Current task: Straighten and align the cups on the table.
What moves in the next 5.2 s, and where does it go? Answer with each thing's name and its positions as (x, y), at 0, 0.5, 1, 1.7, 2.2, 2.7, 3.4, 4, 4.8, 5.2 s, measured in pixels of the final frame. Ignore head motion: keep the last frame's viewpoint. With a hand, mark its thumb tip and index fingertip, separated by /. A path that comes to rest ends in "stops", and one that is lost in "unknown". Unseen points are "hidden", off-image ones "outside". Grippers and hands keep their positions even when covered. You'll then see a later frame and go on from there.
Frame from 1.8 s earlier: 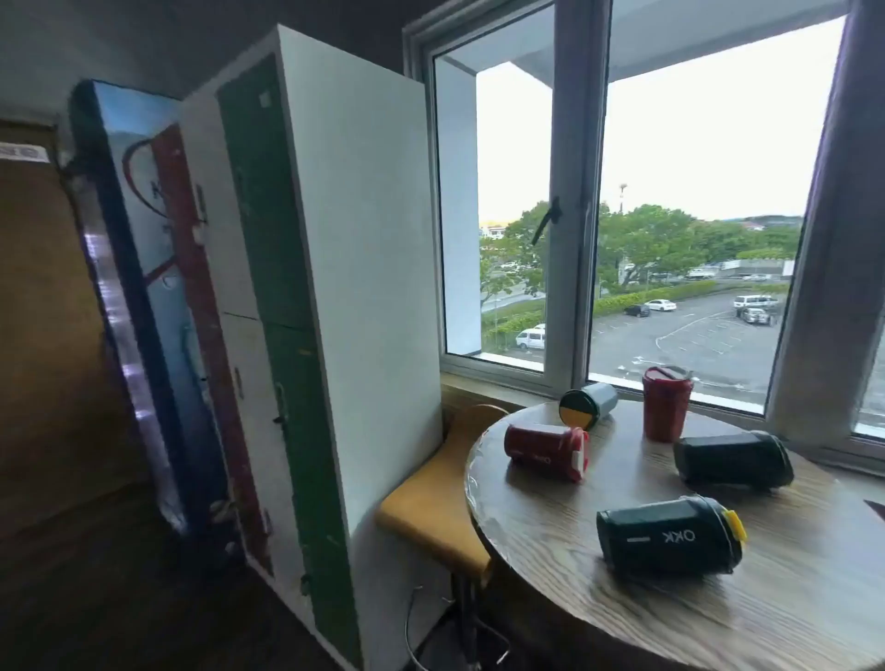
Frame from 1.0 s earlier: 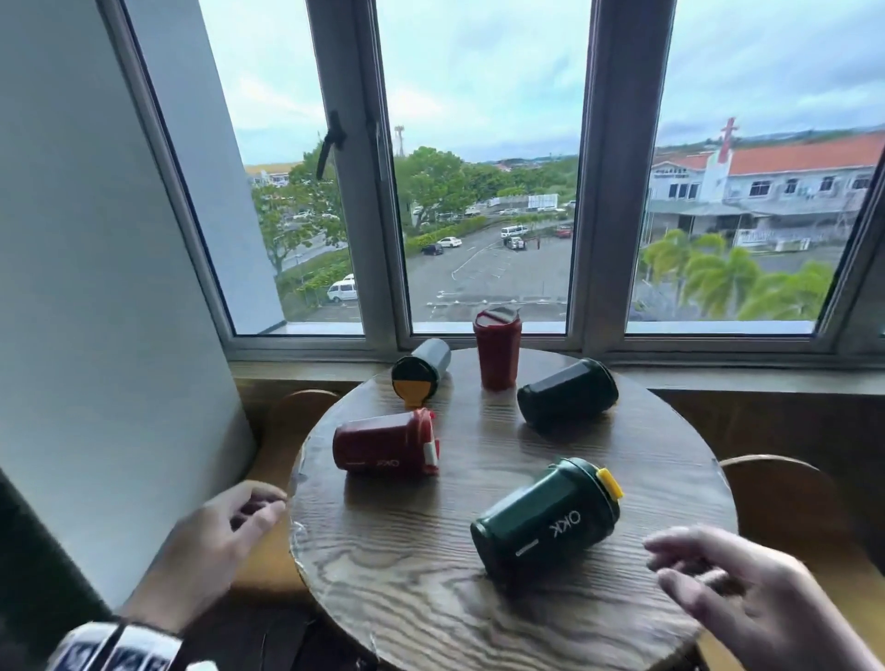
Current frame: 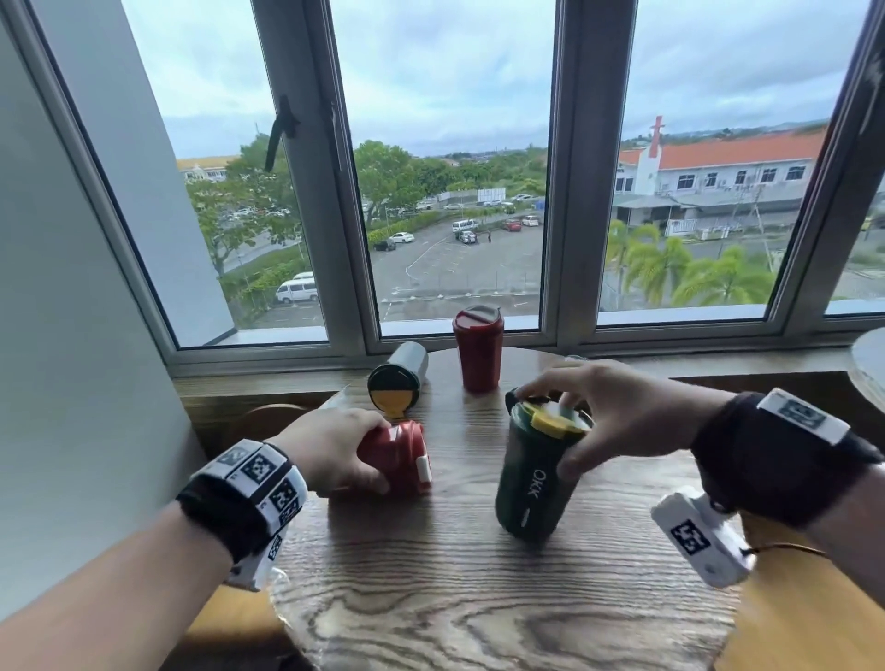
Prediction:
green cup with yellow lid flap: (539, 468) (504, 458) stops
red cup with white lid flap: (389, 461) (388, 461) (404, 425) (434, 437) stops
green cup with yellow lid flap: (517, 400) (517, 400) (517, 400) (517, 400) (549, 391) (507, 380) stops
green cup with yellow lid flap: (398, 378) (398, 378) (398, 378) (398, 378) (398, 378) (398, 378) (398, 378) (412, 357) (438, 361) (439, 364)
left hand: (391, 488)/(389, 432) (389, 494)/(384, 435) (412, 450)/(410, 390) (439, 466)/(433, 402) (432, 464)/(430, 405) (434, 463)/(429, 406) (409, 350)/(375, 335) (429, 355)/(402, 333) (468, 370)/(443, 362) (427, 345)/(419, 357)
right hand: (563, 477)/(516, 402) (509, 472)/(473, 395) (514, 469)/(475, 390) (579, 368)/(561, 336) (589, 407)/(552, 367) (522, 409)/(481, 355) (531, 391)/(494, 358) (532, 386)/(497, 356) (531, 386)/(497, 353) (530, 357)/(537, 370)

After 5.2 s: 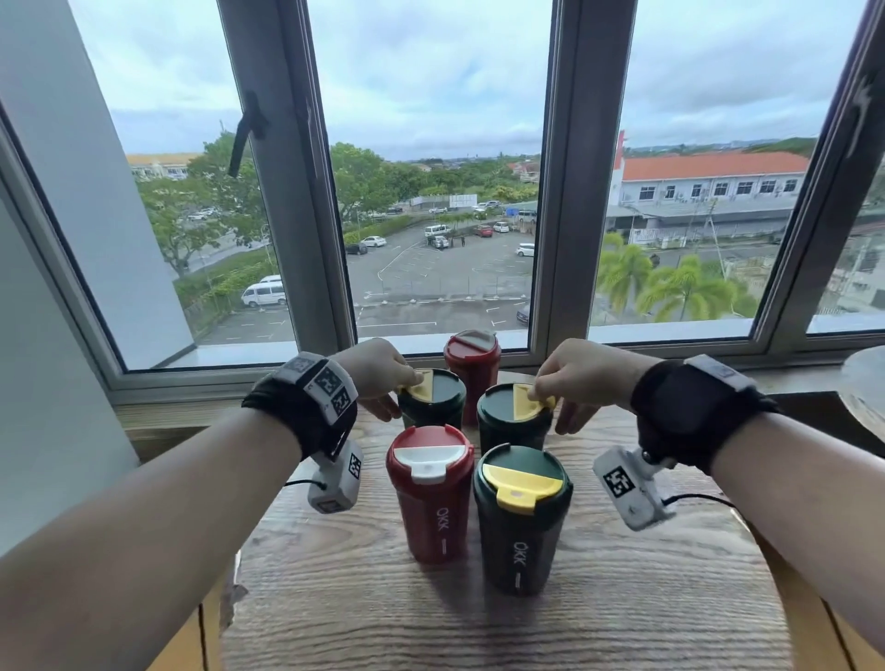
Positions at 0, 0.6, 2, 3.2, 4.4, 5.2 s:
green cup with yellow lid flap: (521, 519) (521, 519) (528, 527) (538, 518) (522, 484) (524, 487)
left hand: (418, 380)/(408, 392) (422, 388)/(422, 399) (429, 445)/(414, 432) (422, 445)/(404, 464) (414, 420)/(396, 470) (450, 495)/(415, 411)
right hand: (538, 396)/(545, 409) (535, 383)/(537, 400) (521, 496)/(513, 461) (559, 458)/(571, 480) (546, 423)/(559, 449) (529, 500)/(539, 416)

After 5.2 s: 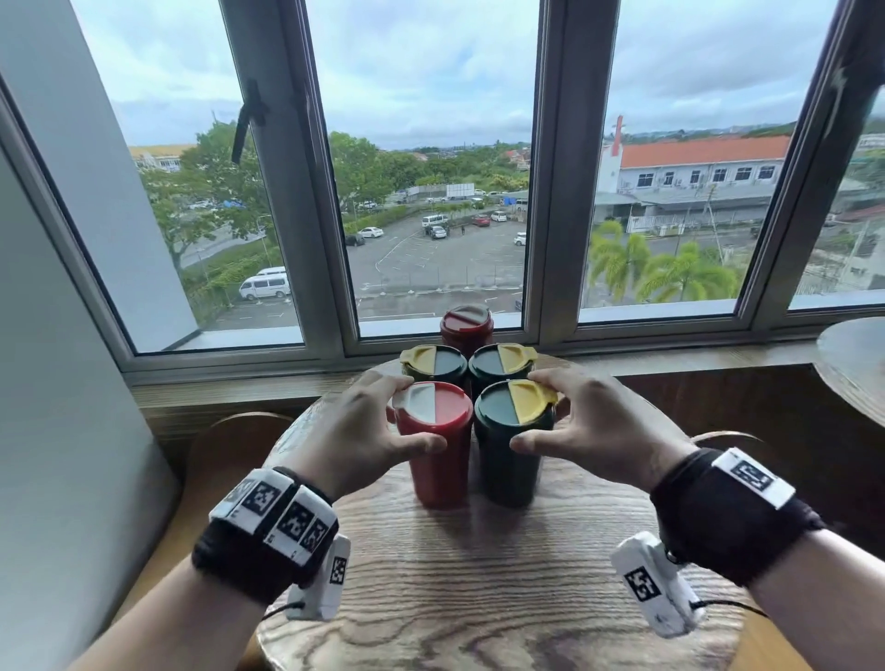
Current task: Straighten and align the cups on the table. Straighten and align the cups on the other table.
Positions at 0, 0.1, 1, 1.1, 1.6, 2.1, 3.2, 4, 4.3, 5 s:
left hand: (445, 445)/(413, 375) (446, 443)/(413, 376) (436, 389)/(423, 357) (432, 389)/(424, 358) (446, 382)/(417, 363) (437, 387)/(419, 363) (439, 389)/(415, 366) (480, 576)/(498, 556) unknown
right hand: (515, 447)/(526, 377) (513, 445)/(529, 377) (518, 316)/(524, 300) (498, 318)/(499, 299) (463, 313)/(464, 318) (454, 321)/(446, 326) (460, 316)/(447, 314) (800, 610)/(772, 570) unknown

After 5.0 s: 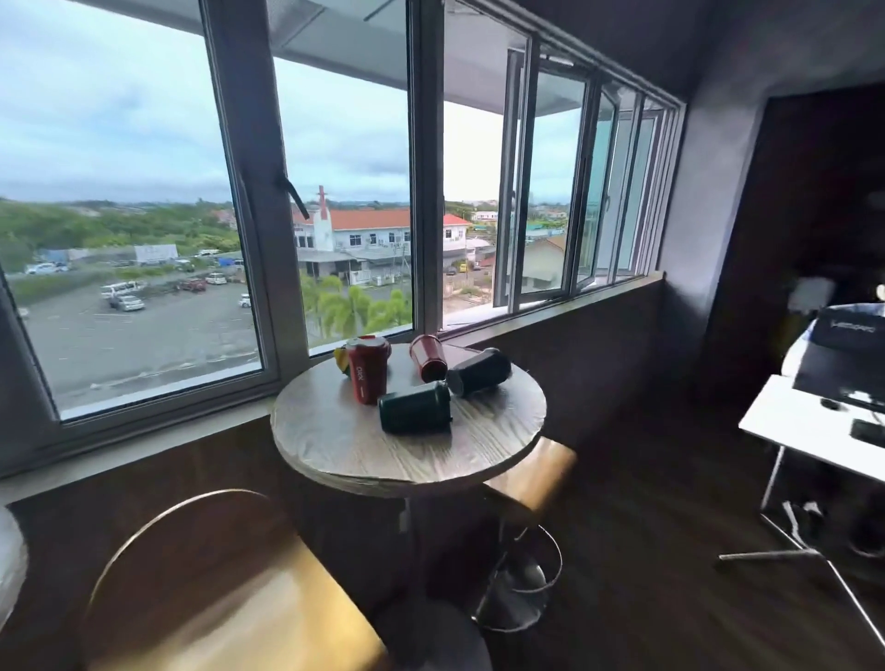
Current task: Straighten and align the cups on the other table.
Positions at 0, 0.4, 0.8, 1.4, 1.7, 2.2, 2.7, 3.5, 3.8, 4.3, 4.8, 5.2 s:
green cup with yellow lid flap: (415, 408) (415, 408) (415, 408) (415, 408) (415, 408) (425, 411) (420, 397) (416, 375) stops
green cup with yellow lid flap: (478, 372) (478, 372) (478, 372) (478, 372) (478, 372) (475, 362) (458, 366) stops

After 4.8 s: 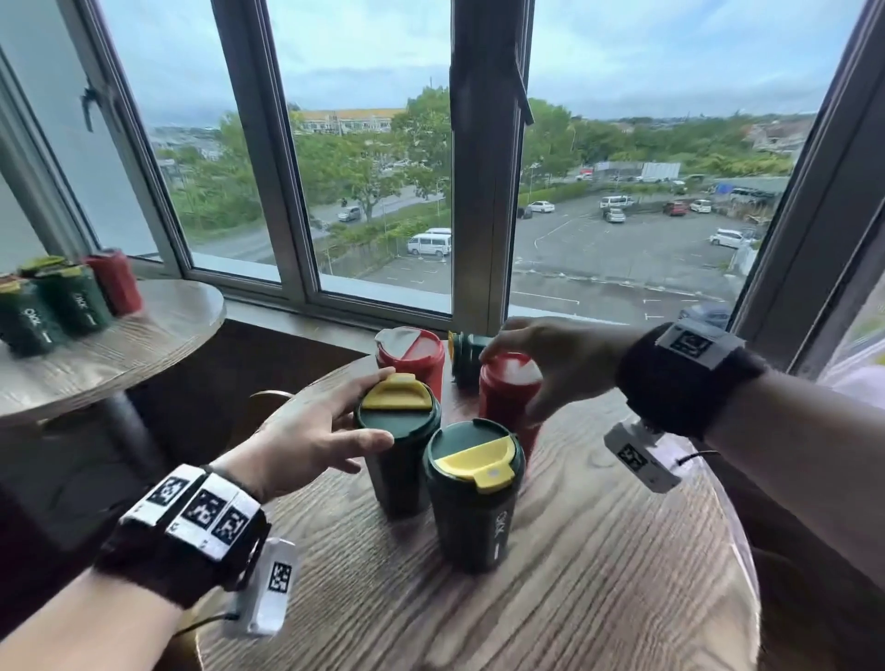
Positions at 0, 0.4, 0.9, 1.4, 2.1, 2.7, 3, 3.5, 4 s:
red cup with white lid flap: (411, 357) (411, 357) (411, 357) (411, 357) (411, 357) (411, 357) (412, 357) (421, 358) (442, 366)
green cup with yellow lid flap: (469, 356) (469, 356) (469, 356) (476, 354) (505, 335) stops
left hand: (393, 442)/(399, 370) (391, 440)/(399, 371) (389, 437)/(395, 372) (391, 435)/(397, 373) (391, 435)/(399, 375) (380, 350)/(377, 337) (399, 332)/(392, 324) (399, 343)/(394, 349) (423, 350)/(416, 359)
right hand: (526, 426)/(484, 363) (528, 415)/(490, 349) (502, 316)/(498, 319) (479, 371)/(474, 340) (517, 374)/(508, 321) (561, 347)/(552, 329) (539, 366)/(552, 372) (550, 378)/(562, 397) (545, 370)/(557, 387)

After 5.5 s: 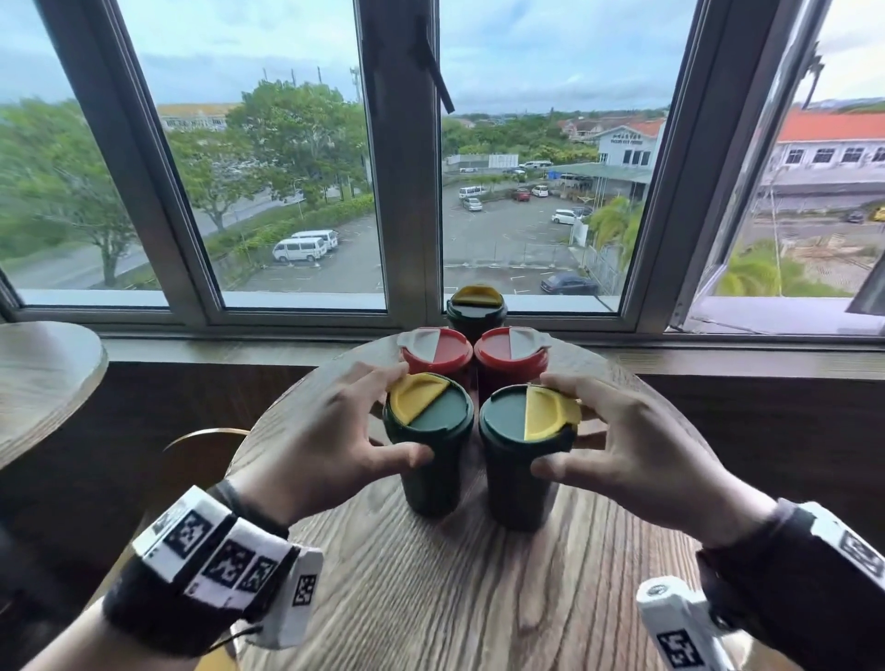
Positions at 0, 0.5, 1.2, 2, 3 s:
left hand: (430, 456)/(412, 363) (444, 459)/(413, 376) (448, 447)/(408, 373) (422, 398)/(419, 375) (419, 395)/(419, 368)
right hand: (535, 471)/(535, 377) (539, 464)/(538, 390) (532, 443)/(535, 370) (535, 316)/(538, 292) (476, 294)/(467, 296)

